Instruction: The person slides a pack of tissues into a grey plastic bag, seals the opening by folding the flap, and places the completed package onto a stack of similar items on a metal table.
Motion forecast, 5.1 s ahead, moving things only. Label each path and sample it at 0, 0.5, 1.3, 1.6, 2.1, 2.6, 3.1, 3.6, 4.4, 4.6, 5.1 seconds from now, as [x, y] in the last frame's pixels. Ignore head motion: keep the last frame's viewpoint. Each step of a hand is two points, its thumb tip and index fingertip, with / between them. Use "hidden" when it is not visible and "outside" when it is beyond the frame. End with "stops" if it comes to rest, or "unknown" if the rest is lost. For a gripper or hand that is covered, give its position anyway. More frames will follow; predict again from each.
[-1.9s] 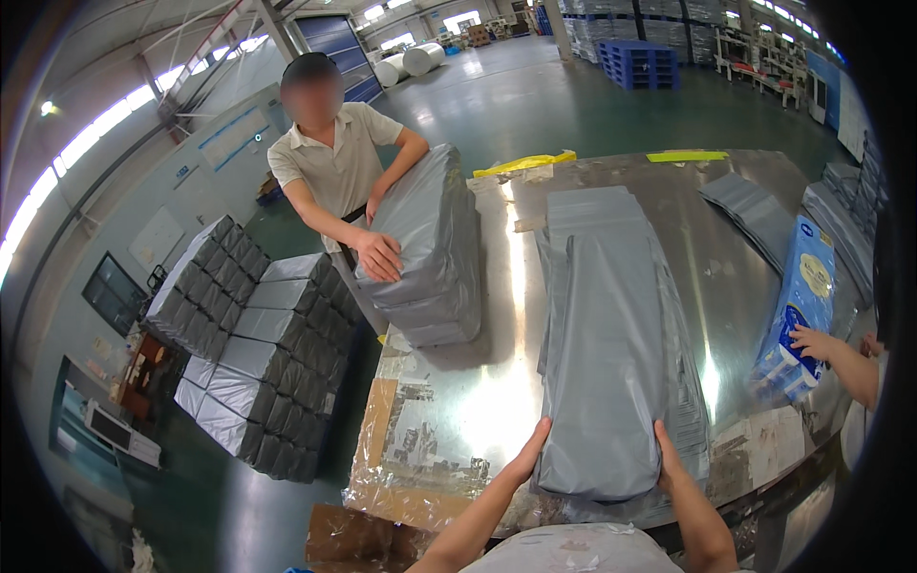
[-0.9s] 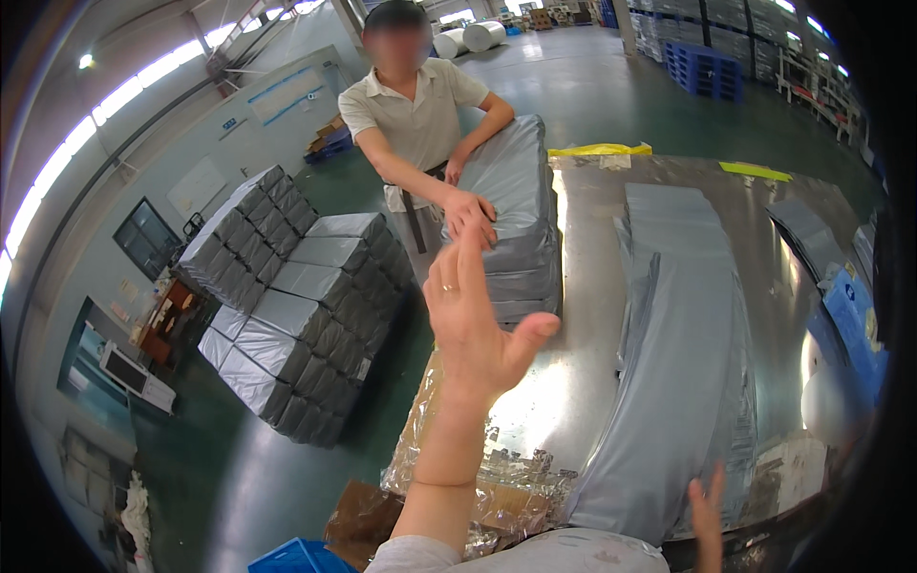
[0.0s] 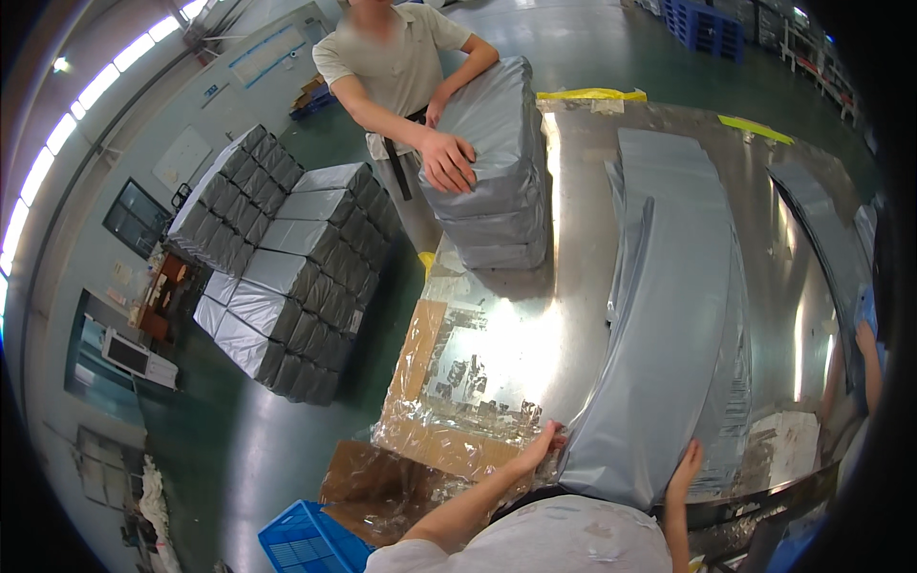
filled grey plastic package: [668, 351] [653, 359] [557, 134] [481, 124] [473, 114] stops
grey plastic mailer bag: hidden hidden hidden [644, 278] [674, 313] [684, 291] [678, 243] [685, 241] [690, 228] [690, 244] [688, 237]
left hand: [553, 416]/[562, 423] [570, 419]/[573, 395] [423, 254]/[440, 193] [384, 173]/[387, 162] [543, 441]/[544, 437] [597, 402]/[582, 377] [645, 322]/[644, 299] [653, 275]/[654, 256] [649, 277]/[651, 247] [673, 387]/[678, 357] [657, 323]/[645, 302]
right hand: [694, 441]/[691, 435] [681, 436]/[662, 426] [641, 250]/[640, 198] [540, 158]/[548, 143] [699, 402]/[700, 396] [706, 388]/[712, 388] [742, 279]/[743, 276] [745, 243]/[747, 242] [742, 257]/[747, 237] [764, 334]/[769, 315] [732, 416]/[747, 398]

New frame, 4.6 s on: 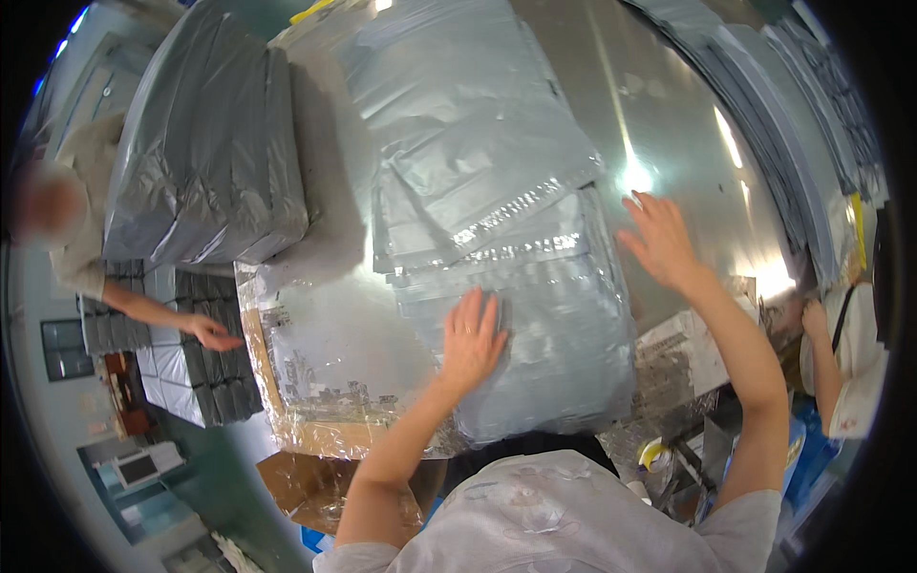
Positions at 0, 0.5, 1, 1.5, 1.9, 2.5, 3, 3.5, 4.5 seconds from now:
grey plastic mailer bag: [466, 136] [466, 122] [455, 123] [438, 109] stops
blue Manhua tissue pack: [760, 474] [760, 474] [760, 474] [760, 458] [760, 444] [758, 422] [741, 345] [700, 320] [576, 246]
left hand: [498, 329]/[488, 295] [459, 247]/[434, 228] [397, 284]/[365, 273] [426, 362]/[396, 355] [427, 359]/[398, 354] [427, 363]/[399, 357] [428, 359]/[399, 353] [430, 362]/[402, 357] [447, 356]/[419, 344]
right hand: [627, 230]/[633, 198] [612, 329]/[630, 303] [611, 332]/[629, 305] [614, 325]/[632, 299] [632, 321]/[641, 293] [735, 403]/[748, 390] [727, 354]/[735, 346] [590, 279]/[615, 269] [637, 318]/[641, 300]

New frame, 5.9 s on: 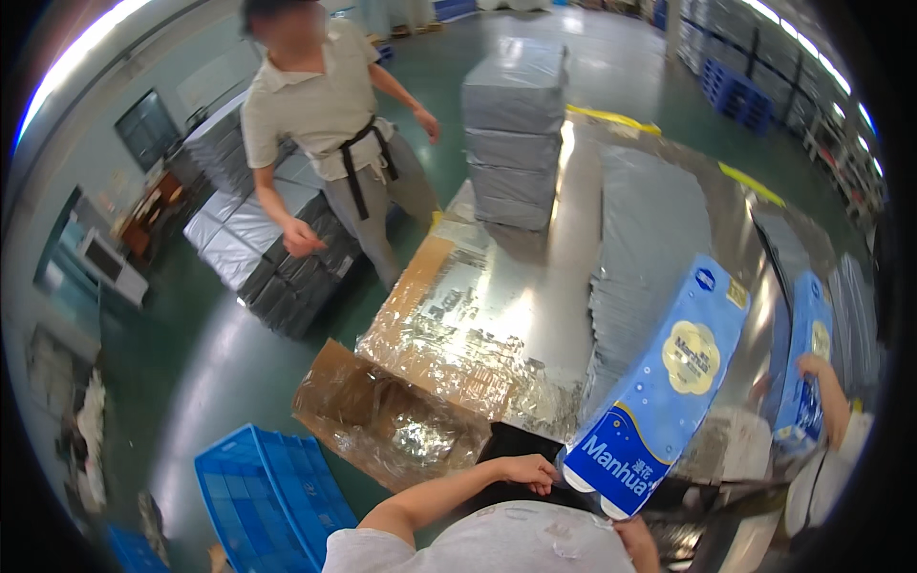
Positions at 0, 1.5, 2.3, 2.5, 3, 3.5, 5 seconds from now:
grey plastic mailer bag: [648, 222] [657, 205] [656, 224] [663, 259] [649, 324] [661, 287] [650, 303]
blue Manhua tissue pack: [666, 387] [630, 359] [637, 372] [637, 393] hidden hidden hidden
left hand: [549, 480]/[556, 482] [611, 250]/[613, 239] [612, 291]/[610, 288] [599, 347]/[600, 344] [547, 462]/[549, 455] [592, 390]/[590, 394] [633, 428]/[631, 425]
right hand: [608, 524]/[610, 513] [684, 262]/[684, 260] [682, 317]/[682, 319] [678, 373]/[677, 373] [637, 418]/[637, 419] [646, 419]/[645, 418] [651, 441]/[645, 440]

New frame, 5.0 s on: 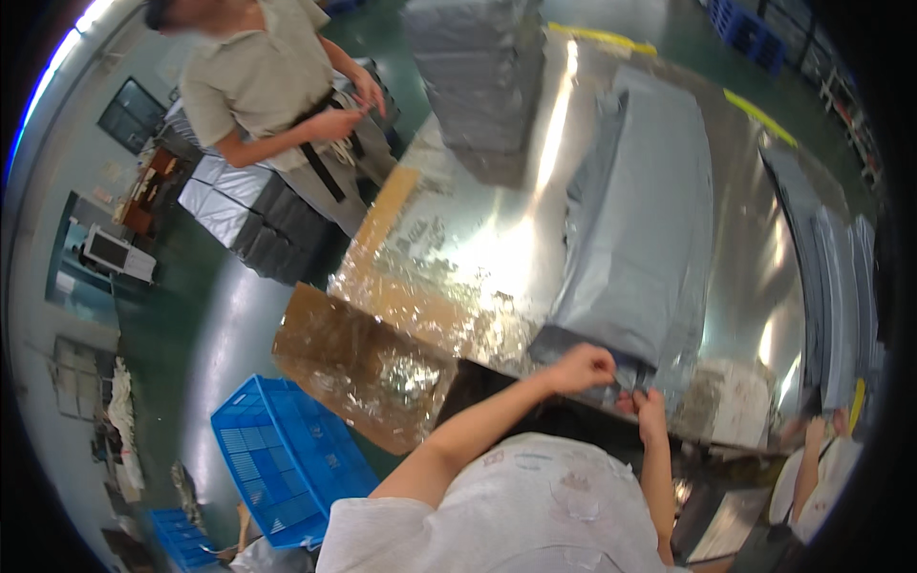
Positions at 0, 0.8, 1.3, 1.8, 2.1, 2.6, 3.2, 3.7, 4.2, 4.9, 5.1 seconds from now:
grey plastic mailer bag: [638, 236] [637, 266] [641, 265] [639, 255] [629, 261] [629, 261] [637, 226] [618, 96] outside outside outside
grey plastic mailer bag: hidden hidden hidden hidden hidden hidden hidden hidden [578, 101] [578, 101] [708, 194]
left hand: [610, 378]/[608, 374] [247, 381]/[229, 362] [628, 332]/[647, 283] [555, 306]/[545, 260] [530, 298]/[521, 286] [568, 252]/[564, 243] [600, 257]/[622, 270] [554, 175]/[580, 168] outside [485, 330]/[488, 327] [516, 267]/[516, 261]
right hand: [635, 392]/[629, 390] [653, 376]/[661, 368] [637, 382]/[636, 380] [670, 338]/[665, 345] [669, 329]/[665, 336] [661, 301]/[666, 327] [720, 288]/[731, 307] [705, 281]/[732, 299] outside [606, 394]/[591, 410] [627, 410]/[611, 423]

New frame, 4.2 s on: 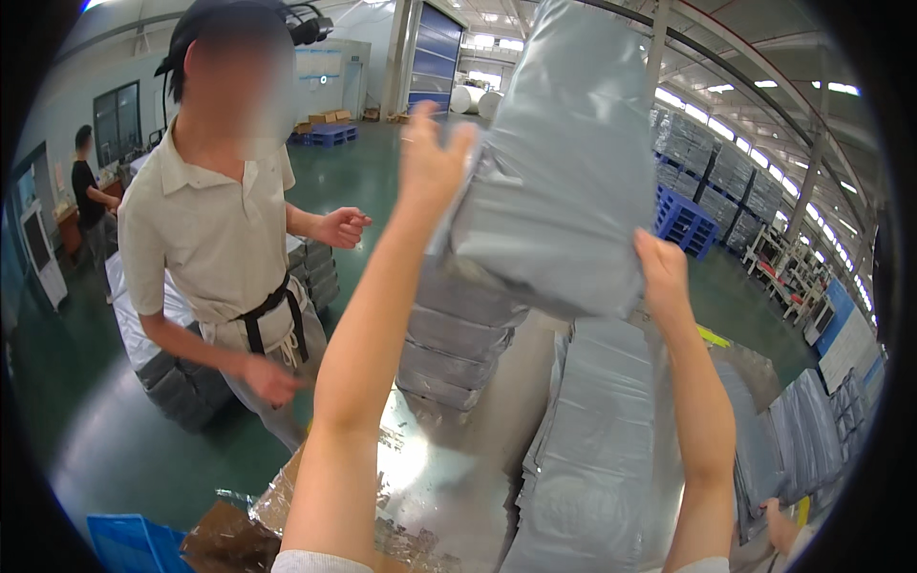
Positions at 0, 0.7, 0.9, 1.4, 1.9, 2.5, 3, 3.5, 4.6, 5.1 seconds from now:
grey plastic mailer bag: [559, 172] [520, 211] [520, 211] [520, 211] [520, 211] [520, 211] hidden hidden hidden hidden
grey plastic mailer bag: [602, 451] [602, 451] [681, 500] [622, 473] [653, 447] [626, 417] [629, 429] stops
left hand: [467, 128]/[430, 107] outside [467, 532]/[465, 524] [511, 540]/[491, 522] [576, 483]/[566, 475] [564, 420]/[554, 404] outside outside outside outside
right hand: [642, 234]/[650, 265] outside outside [582, 562]/[583, 563] [651, 522]/[649, 528] [638, 471]/[637, 470] outside outside unknown

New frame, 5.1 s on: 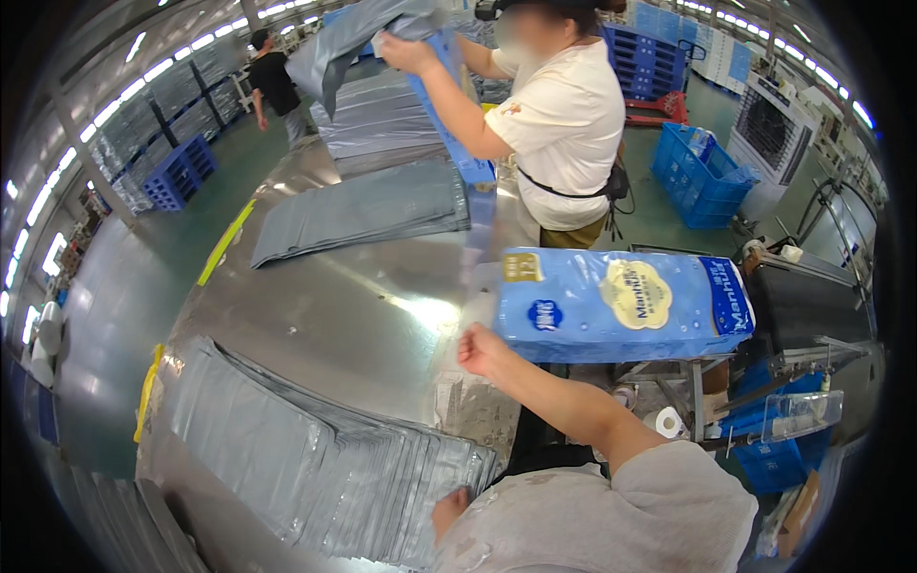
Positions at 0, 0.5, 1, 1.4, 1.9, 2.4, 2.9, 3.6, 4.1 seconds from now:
grey plastic mailer bag: [246, 437] [246, 437] [246, 437] [246, 437] [246, 437] [246, 437] [246, 437] [233, 450] [228, 430]
blue Manhua tissue pack: [623, 305] [386, 305] [312, 437] [348, 440] [358, 492] outside outside outside [361, 520]
left hand: [465, 491]/[464, 496] [461, 503]/[464, 511] [432, 500]/[440, 508] [461, 496]/[464, 504] [491, 511]/[489, 513] outside/[476, 570] outside [349, 571]/[334, 567] [273, 509]/[259, 504]
right hand: [462, 328]/[468, 334] [172, 314]/[172, 321] [226, 443]/[234, 444] [437, 308]/[447, 312] [475, 380]/[482, 370] [486, 507]/[479, 494] [476, 487]/[470, 469] [319, 451]/[316, 449] [280, 421]/[282, 418]

